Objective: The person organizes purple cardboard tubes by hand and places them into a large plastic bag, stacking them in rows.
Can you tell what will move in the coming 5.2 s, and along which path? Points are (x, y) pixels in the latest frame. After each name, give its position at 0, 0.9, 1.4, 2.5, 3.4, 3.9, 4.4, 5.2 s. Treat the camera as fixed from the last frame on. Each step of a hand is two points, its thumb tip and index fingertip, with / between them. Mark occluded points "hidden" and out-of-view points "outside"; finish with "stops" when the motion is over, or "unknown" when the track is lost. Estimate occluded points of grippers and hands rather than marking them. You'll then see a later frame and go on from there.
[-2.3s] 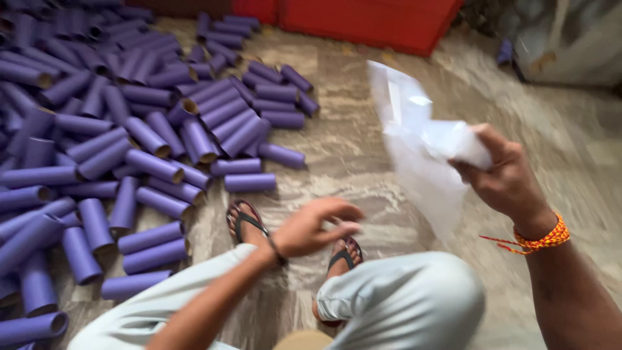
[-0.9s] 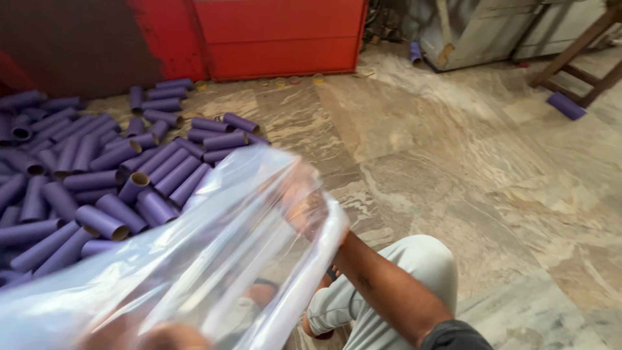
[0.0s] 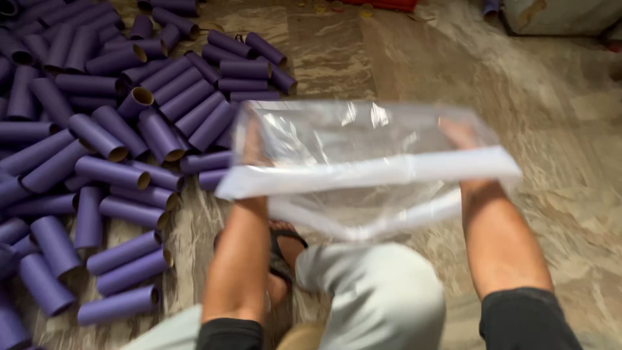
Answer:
clear plastic bag: (364, 167) (337, 171) (325, 169) (320, 176) stops
bunch of purple cardboard tubes: hidden hidden hidden outside (121, 301) (123, 308) (110, 284) (117, 253)
bunch of purple cardboard tubes: hidden hidden hidden (231, 155) (191, 196) (173, 137) (129, 157) (193, 174)
left hand: (242, 119)/(247, 131) (318, 184)/(319, 174) (288, 182)/(292, 172) outside (98, 319)/(70, 311) (86, 320)/(87, 311) (125, 306)/(122, 297) (134, 263)/(134, 257)
right hand: (392, 97)/(395, 85) (328, 123)/(329, 124) (345, 177)/(353, 146) (235, 145)/(224, 141) (206, 178)/(201, 177) (178, 117)/(174, 122) (143, 177)/(152, 154) (204, 167)/(203, 162)

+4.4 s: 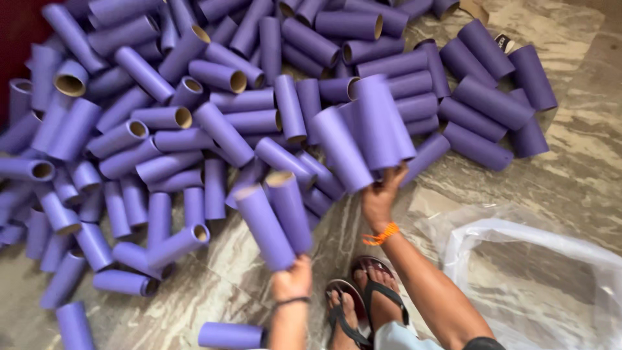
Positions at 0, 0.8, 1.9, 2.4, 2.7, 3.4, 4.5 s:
clear plastic bag: (535, 282) (535, 282) (535, 282) (535, 282) (546, 302) (534, 309) (538, 326)
bunch of purple cardboard tubes: (275, 220) (293, 187) (550, 315) (560, 284) (535, 270) (473, 205) (473, 205)
bunch of purple cardboard tubes: (364, 131) (408, 190) outside outside outside outside outside
left hand: (274, 251)/(276, 241) (299, 212)/(301, 204) outside/(570, 342) (504, 348)/(527, 338) (530, 232)/(510, 216) (529, 230)/(487, 221) (477, 271)/(472, 255)
right hand: (365, 173)/(391, 155) (434, 215)/(435, 203) outside outside outside outside outside

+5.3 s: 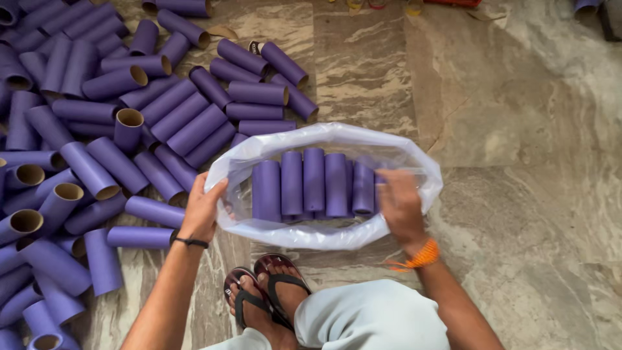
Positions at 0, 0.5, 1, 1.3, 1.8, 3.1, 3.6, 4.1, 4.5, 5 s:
clear plastic bag: (324, 187) (317, 194) (316, 192) (276, 179) stops
bunch of purple cardboard tubes: (352, 187) (342, 185) (335, 187) (343, 192) (315, 181) stops
bunch of purple cardboard tubes: hidden hidden hidden hidden outside (55, 313) (56, 332) (35, 320) (7, 327) outside
bunch of purple cardboard tubes: hidden hidden hidden hidden hidden (120, 228) (137, 196) (139, 193) (100, 159) (70, 149)
left hand: (225, 181)/(220, 176) (230, 178)/(225, 169) (222, 188)/(201, 173) (74, 310)/(60, 292) outside (55, 343)/(58, 331) outside (34, 348)/(29, 343) outside outside
right hand: (380, 186)/(383, 170) (331, 194)/(339, 163) (325, 187)/(333, 170) (342, 199)/(350, 170) (196, 231)/(183, 214) (135, 224)/(138, 224) (151, 208)/(146, 206) (154, 203)/(168, 187) (116, 188)/(127, 172) (90, 164)/(97, 155)

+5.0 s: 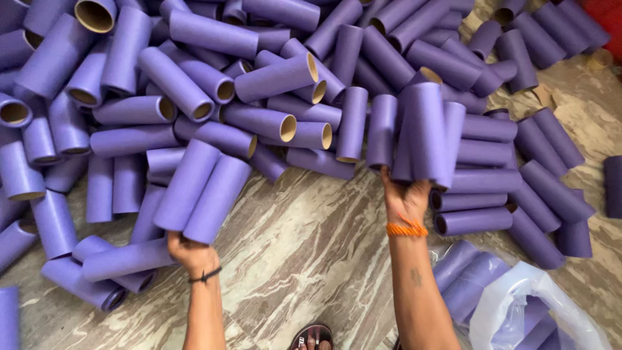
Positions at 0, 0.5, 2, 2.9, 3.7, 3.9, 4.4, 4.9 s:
clear plastic bag: (520, 306) (520, 306) (520, 306) (520, 306) outside outside outside (532, 326)
bunch of purple cardboard tubes: (202, 192) (212, 198) (234, 304) outside outside stops
bunch of purple cardboard tubes: (418, 134) (377, 127) outside outside outside stops
left hand: (188, 222)/(182, 212) (196, 223)/(188, 213) (231, 316)/(239, 301) outside (567, 297)/(513, 264) (570, 297)/(542, 263) outside/(513, 326) (480, 258)/(474, 251)
right hand: (425, 165)/(423, 154) (390, 152)/(381, 146) (376, 343)/(364, 329) outside outside outside outside outside

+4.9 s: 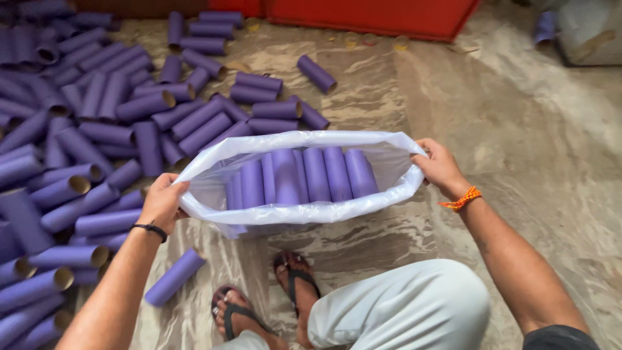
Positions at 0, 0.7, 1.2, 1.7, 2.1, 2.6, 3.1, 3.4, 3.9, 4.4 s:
clear plastic bag: (301, 182) (281, 197) (298, 195) (300, 191) (294, 182) (300, 172) (294, 161) stops
bunch of purple cardboard tubes: (272, 180) (252, 191) stops
bunch of purple cardboard tubes: (340, 175) (340, 175) (327, 178) (316, 159) stops
bunch of purple cardboard tubes: hidden hidden hidden hidden hidden hidden hidden hidden (139, 308) (136, 269)
left hand: (188, 183)/(188, 182) (275, 202)/(275, 180) (375, 188)/(374, 180) (221, 217)/(207, 212) (167, 202)/(168, 195) (167, 185)/(166, 185) (99, 313)/(85, 305) outside outside (38, 298)/outside
right hand: (412, 157)/(409, 151) (363, 182)/(362, 170) (378, 168)/(373, 161) (354, 146)/(355, 141) (383, 136)/(389, 122) (378, 134)/(382, 120) (234, 208)/(212, 194) (196, 295)/(166, 303) (163, 275)/(130, 292) (155, 258)/(149, 247)

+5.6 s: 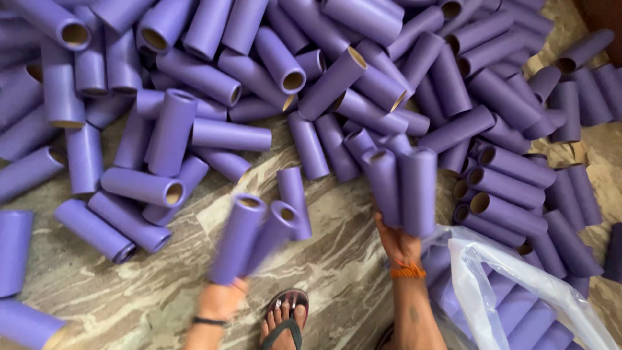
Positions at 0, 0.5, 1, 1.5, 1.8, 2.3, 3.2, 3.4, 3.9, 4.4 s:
clear plastic bag: (510, 297) (510, 297) (510, 297) (510, 297) (510, 297) (510, 297) (510, 297) (510, 297) (510, 297) (480, 298)
bunch of purple cardboard tubes: (251, 238) (269, 222) (221, 257) (271, 206) (291, 157) (292, 152) (323, 310) outside (543, 329) (517, 296)
bunch of purple cardboard tubes: (400, 187) (346, 173) (429, 155) (388, 159) (388, 191) (377, 233) outside outside outside outside
left hand: (259, 244)/(252, 228) (283, 248)/(279, 232) (184, 277)/(181, 266) (233, 214)/(243, 208) (266, 182)/(268, 168) (279, 175)/(281, 167) (299, 337)/(320, 319) outside outside (542, 249)/(499, 227)
right hand: (411, 211)/(401, 193) (364, 191)/(356, 184) (424, 191)/(431, 180) (383, 185)/(399, 178) (394, 217)/(407, 208) (398, 260)/(391, 251) outside outside outside outside

